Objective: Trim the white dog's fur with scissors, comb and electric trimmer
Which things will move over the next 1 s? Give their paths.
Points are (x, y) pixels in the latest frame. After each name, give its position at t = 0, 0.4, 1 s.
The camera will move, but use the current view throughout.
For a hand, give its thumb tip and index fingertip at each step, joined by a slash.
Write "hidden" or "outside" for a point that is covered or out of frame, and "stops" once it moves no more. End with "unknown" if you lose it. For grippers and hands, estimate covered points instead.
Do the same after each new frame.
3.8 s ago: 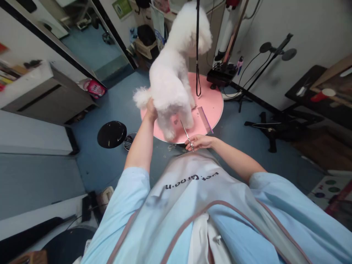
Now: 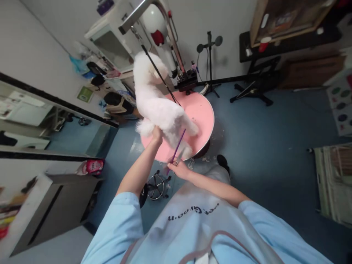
purple grooming comb: (177, 150) (176, 155) (192, 136)
silver grooming scissors: (179, 158) (182, 167) (206, 135)
right hand: (169, 165)/(170, 164) (176, 174)/(176, 172) (199, 145)/(202, 148)

